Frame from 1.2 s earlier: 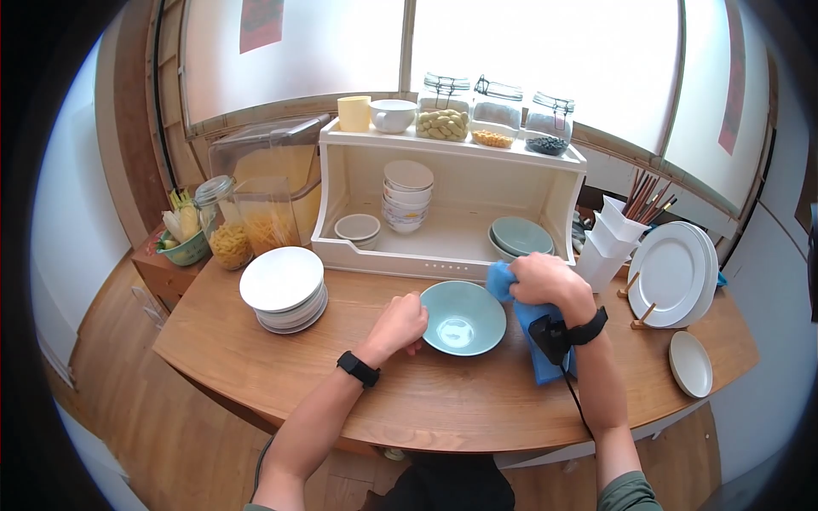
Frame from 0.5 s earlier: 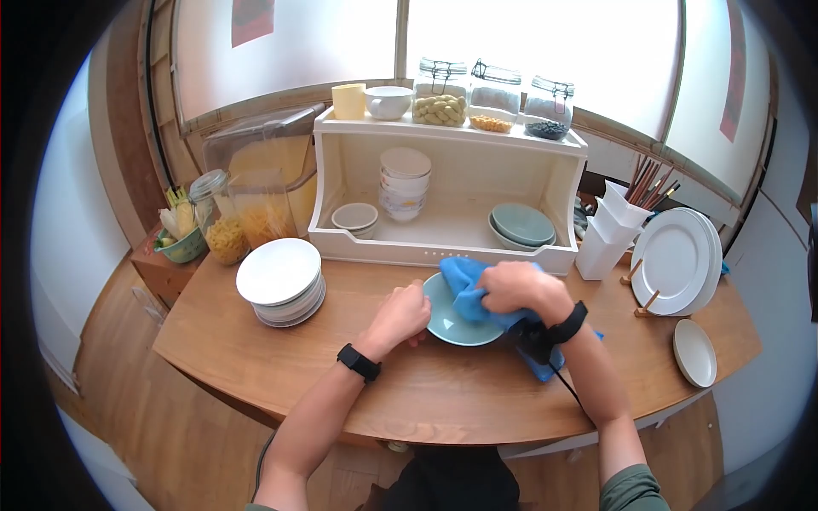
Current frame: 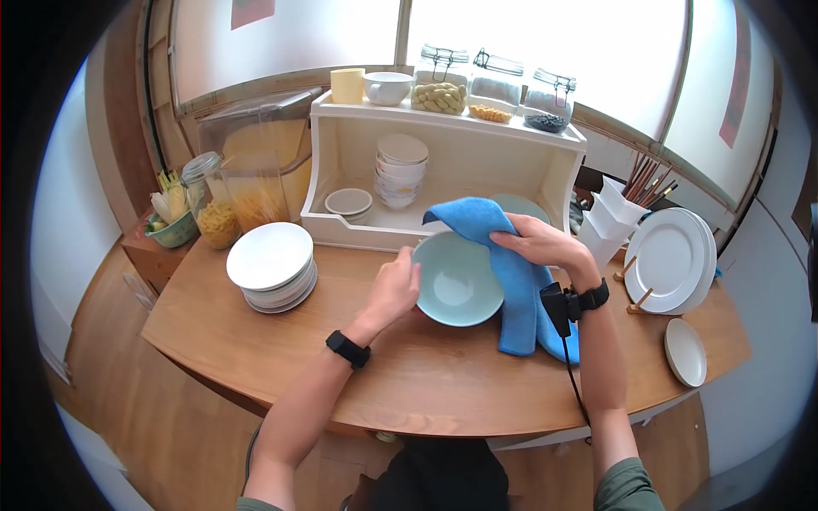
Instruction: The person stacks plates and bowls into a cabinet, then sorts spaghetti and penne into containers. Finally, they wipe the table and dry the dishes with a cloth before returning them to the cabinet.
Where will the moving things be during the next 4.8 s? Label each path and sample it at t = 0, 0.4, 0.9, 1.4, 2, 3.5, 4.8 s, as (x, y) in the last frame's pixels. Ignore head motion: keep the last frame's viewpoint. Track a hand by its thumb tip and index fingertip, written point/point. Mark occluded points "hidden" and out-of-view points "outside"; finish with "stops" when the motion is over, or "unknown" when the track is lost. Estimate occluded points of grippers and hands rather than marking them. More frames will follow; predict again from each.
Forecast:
pale teal bowl: (459, 278) (445, 245) (446, 222) (463, 269) (460, 223) (454, 213) (460, 266)
blue cloth: (514, 268) (493, 257) (487, 243) (471, 245) (491, 231) (484, 239) (473, 250)
left hand: (418, 263)/(413, 260) (403, 238)/(399, 224) (429, 250)/(428, 232) (435, 277)/(440, 269) (455, 271)/(447, 269) (443, 260)/(434, 255) (433, 267)/(420, 237)
right hand: (493, 238)/(485, 224) (475, 228)/(470, 205) (481, 213)/(479, 192) (487, 240)/(462, 222) (489, 194)/(487, 185) (483, 197)/(481, 175) (500, 222)/(470, 197)

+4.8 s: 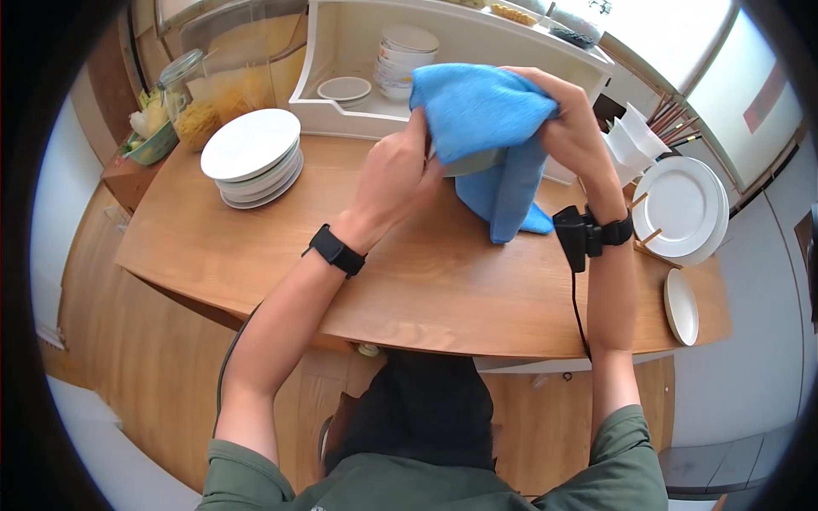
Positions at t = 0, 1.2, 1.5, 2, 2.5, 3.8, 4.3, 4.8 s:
pale teal bowl: (476, 151) (463, 152) (483, 115) (477, 137) (468, 164) (468, 158) (462, 175) (485, 176)
blue cloth: (493, 134) (482, 157) (508, 148) (510, 171) (486, 169) (510, 185) (502, 207) (529, 214)
left hand: (443, 150)/(430, 115) (448, 162)/(437, 140) (465, 161)/(444, 119) (439, 149)/(446, 104) (440, 174)/(444, 144) (442, 135)/(445, 128) (449, 159)/(450, 157) (429, 170)/(425, 168)
right hand: (527, 108)/(497, 73) (504, 131)/(464, 96) (530, 99)/(519, 64) (525, 119)/(507, 87) (498, 136)/(458, 116) (509, 124)/(499, 105) (505, 167)/(501, 151) (528, 164)/(523, 157)

